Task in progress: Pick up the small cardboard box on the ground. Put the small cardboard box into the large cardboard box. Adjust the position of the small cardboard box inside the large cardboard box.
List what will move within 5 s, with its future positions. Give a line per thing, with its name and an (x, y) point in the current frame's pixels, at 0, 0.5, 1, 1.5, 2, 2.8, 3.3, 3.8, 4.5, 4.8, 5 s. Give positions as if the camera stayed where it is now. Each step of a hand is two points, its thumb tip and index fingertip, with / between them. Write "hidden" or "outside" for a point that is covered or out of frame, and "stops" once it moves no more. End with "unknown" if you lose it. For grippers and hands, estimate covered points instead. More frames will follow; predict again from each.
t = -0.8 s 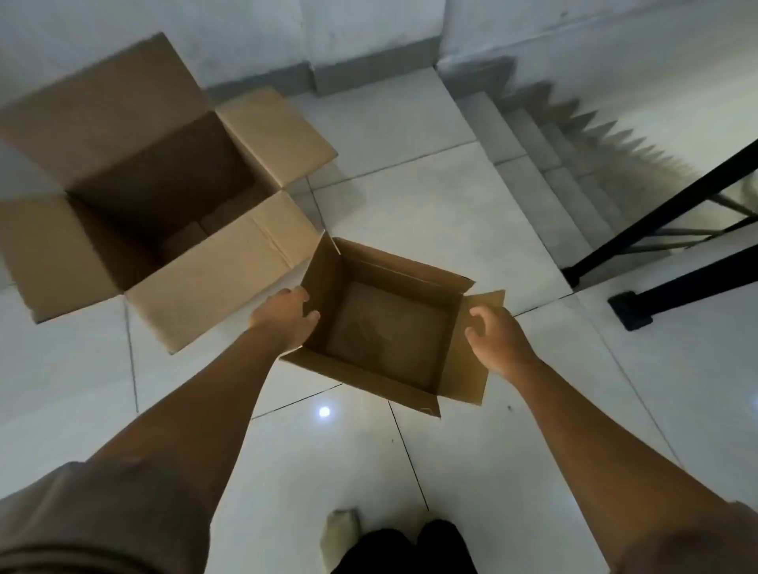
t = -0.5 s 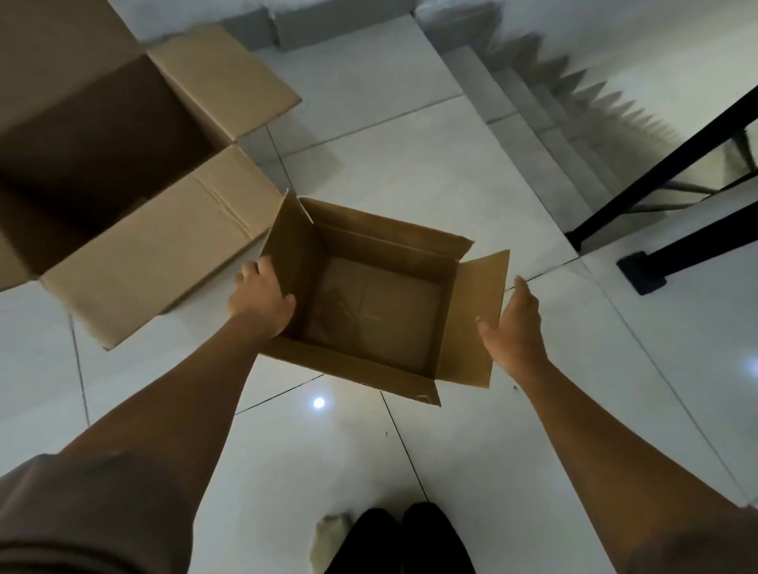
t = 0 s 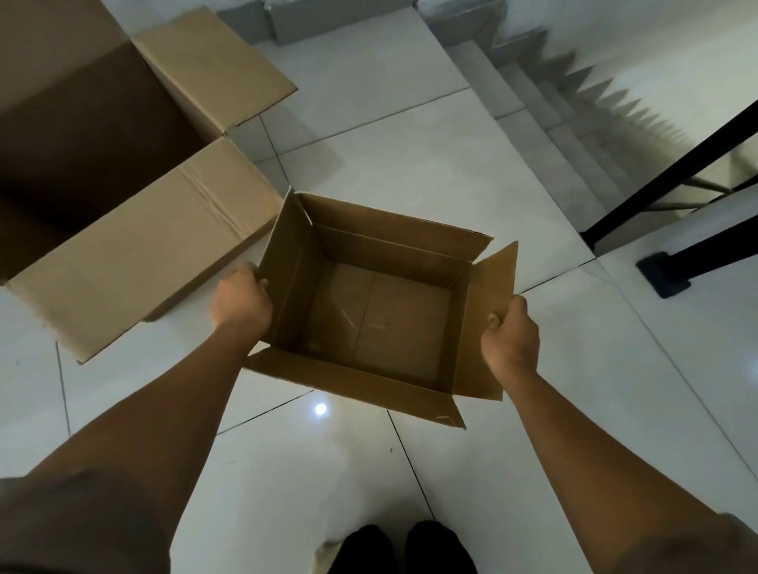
small cardboard box: (381, 310) (418, 250) outside outside outside (24, 119) (69, 158) (59, 153) (19, 112) (6, 86) outside
large cardboard box: (101, 166) (101, 166) (101, 166) (101, 166) (101, 166) (101, 166) (101, 166) (72, 153) (45, 121) (31, 96) (20, 84)
left hand: (258, 275)/(253, 274) (218, 207)/(222, 216) outside outside outside outside outside (51, 226)/(18, 228) outside outside outside
right hand: (495, 318)/(506, 307) (608, 239)/(616, 225) outside outside outside (121, 30)/(131, 28) (177, 78)/(174, 80) (150, 156)/(168, 109) (114, 148)/(159, 108) (99, 129)/(141, 89) (82, 115)/(124, 74)

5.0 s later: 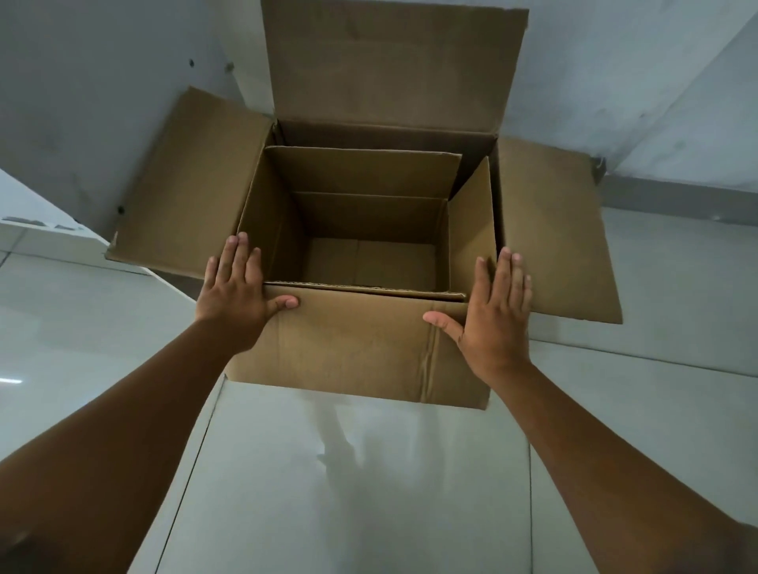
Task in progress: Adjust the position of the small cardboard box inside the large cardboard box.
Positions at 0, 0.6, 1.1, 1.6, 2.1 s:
small cardboard box: (370, 222) (349, 189) (322, 172) (287, 144) (287, 137)
large cardboard box: (372, 219) (317, 142) (258, 121) (213, 93) (219, 88)
left hand: (294, 295)/(253, 247) (222, 242)/(163, 240) (162, 201)/(162, 209) (205, 200)/(164, 183) (237, 217)/(182, 182)
right hand: (426, 310)/(484, 260) (439, 273)/(505, 236) (409, 255)/(473, 221) (367, 218)/(430, 188) (357, 210)/(424, 183)

